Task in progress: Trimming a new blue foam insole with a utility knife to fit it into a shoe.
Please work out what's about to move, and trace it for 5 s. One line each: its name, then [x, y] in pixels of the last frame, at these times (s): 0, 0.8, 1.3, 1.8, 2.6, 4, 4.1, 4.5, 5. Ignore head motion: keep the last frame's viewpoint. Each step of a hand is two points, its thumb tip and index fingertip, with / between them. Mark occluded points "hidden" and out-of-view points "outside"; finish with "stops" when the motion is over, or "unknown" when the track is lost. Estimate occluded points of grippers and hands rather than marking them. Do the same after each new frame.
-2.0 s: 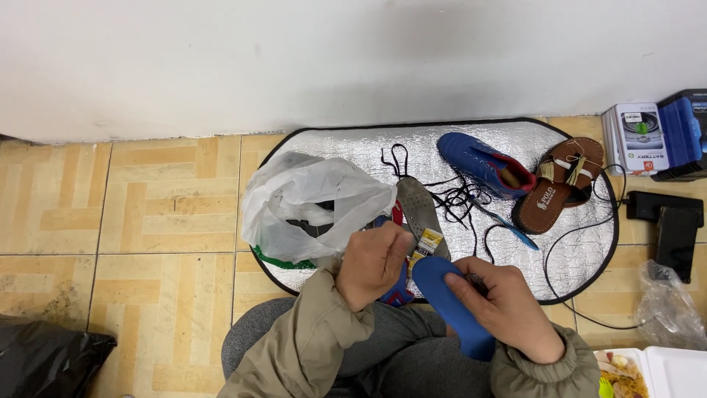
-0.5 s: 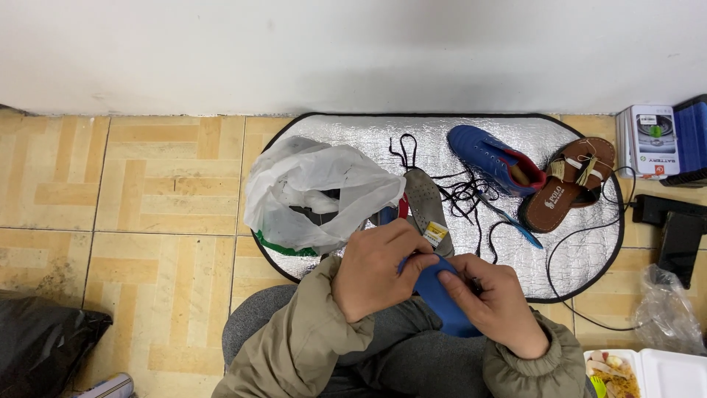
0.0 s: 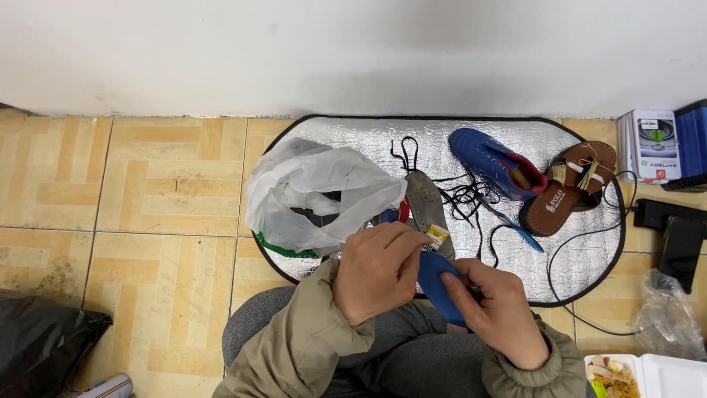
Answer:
blue foam insole: [440, 289] [442, 285] [440, 270] [438, 270] [418, 271] [470, 287] [469, 288] [466, 285] [467, 268]
left hand: [416, 249]/[428, 241] [427, 256]/[424, 251] [436, 258]/[435, 248] [437, 260]/[437, 251] [428, 261]/[424, 264] [419, 238]/[417, 239] [428, 240]/[413, 245] [438, 267]/[455, 240] [444, 268]/[450, 240]
right hand: [449, 279]/[446, 271] [449, 269]/[448, 262] [449, 270]/[450, 243] [444, 274]/[442, 249] [439, 282]/[432, 252] [491, 254]/[479, 235] [493, 253]/[481, 235] [486, 255]/[473, 237] [516, 273]/[527, 251]

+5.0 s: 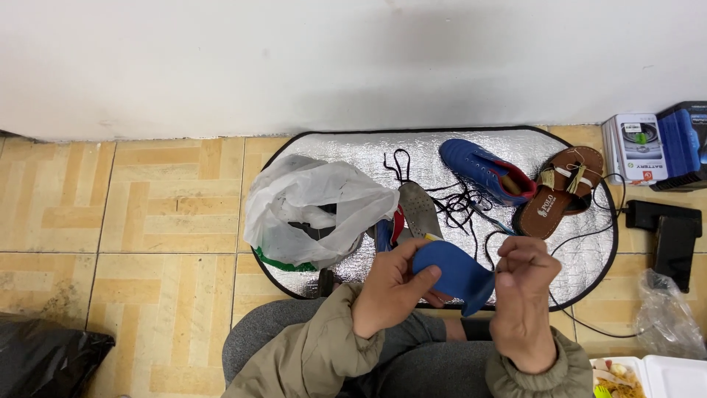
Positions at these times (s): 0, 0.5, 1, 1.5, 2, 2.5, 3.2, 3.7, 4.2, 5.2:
blue foam insole: [458, 274] [448, 273] stops
left hand: [436, 275]/[441, 248] [438, 274]/[455, 258] stops
right hand: [505, 278]/[515, 256] [460, 273]/[462, 265] [455, 281]/[453, 265] [463, 272]/[464, 263] [454, 275]/[451, 266] [452, 282]/[444, 270] [461, 271]/[458, 264] [460, 274]/[458, 267] [455, 281]/[450, 271] [457, 279]/[455, 267]

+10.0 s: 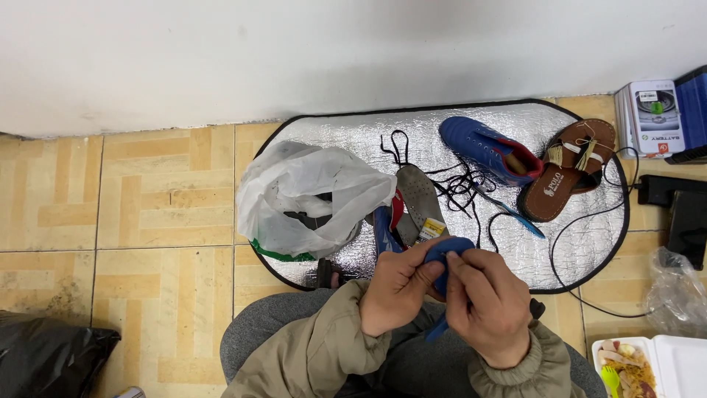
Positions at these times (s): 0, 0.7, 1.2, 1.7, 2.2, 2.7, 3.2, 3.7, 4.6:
blue foam insole: [443, 275] [441, 278] [438, 279] [440, 275] [437, 276] [438, 302] [435, 318] [439, 314] [438, 313]
left hand: [443, 266]/[455, 240] [438, 269]/[451, 242] [437, 264]/[450, 244] [438, 267]/[450, 242] [439, 270]/[449, 242] [436, 275]/[449, 250] stops
right hand: [453, 268]/[452, 260] [454, 267]/[451, 258] [448, 271]/[446, 264] [456, 261]/[456, 253] [454, 261]/[454, 254] [463, 268]/[461, 260] [456, 278]/[451, 274] [461, 278]/[454, 267] [456, 279]/[451, 275]

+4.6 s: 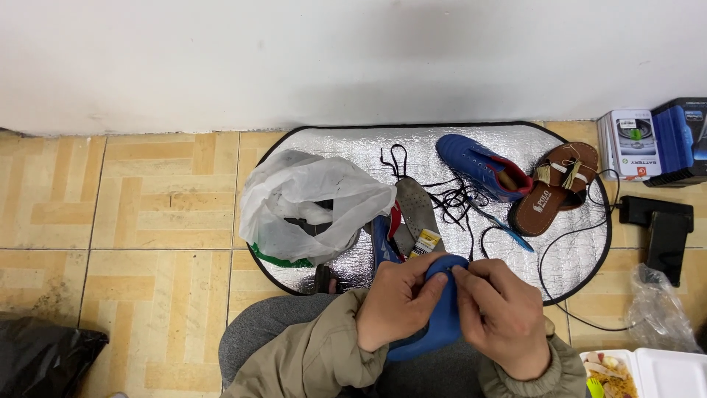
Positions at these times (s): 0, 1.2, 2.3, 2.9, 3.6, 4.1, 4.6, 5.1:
blue foam insole: [444, 313] [447, 283] [451, 268] [415, 281] [412, 314] [415, 317] [419, 319] [421, 321]
small utility knife: hidden [466, 308] [455, 299] [464, 308] [462, 274] hidden hidden hidden
left hand: [441, 279]/[454, 257] [421, 256]/[424, 233] [429, 271]/[473, 250] [397, 255]/[447, 251] [425, 280]/[463, 251] [432, 285]/[467, 254] [434, 291]/[464, 250] [433, 294]/[461, 249]
right hand: [461, 282]/[457, 277] [472, 319]/[464, 318] [468, 307]/[459, 307] [476, 319]/[465, 318] [472, 293]/[470, 276] [478, 287]/[477, 273] [481, 280]/[485, 268] [474, 283]/[478, 272]

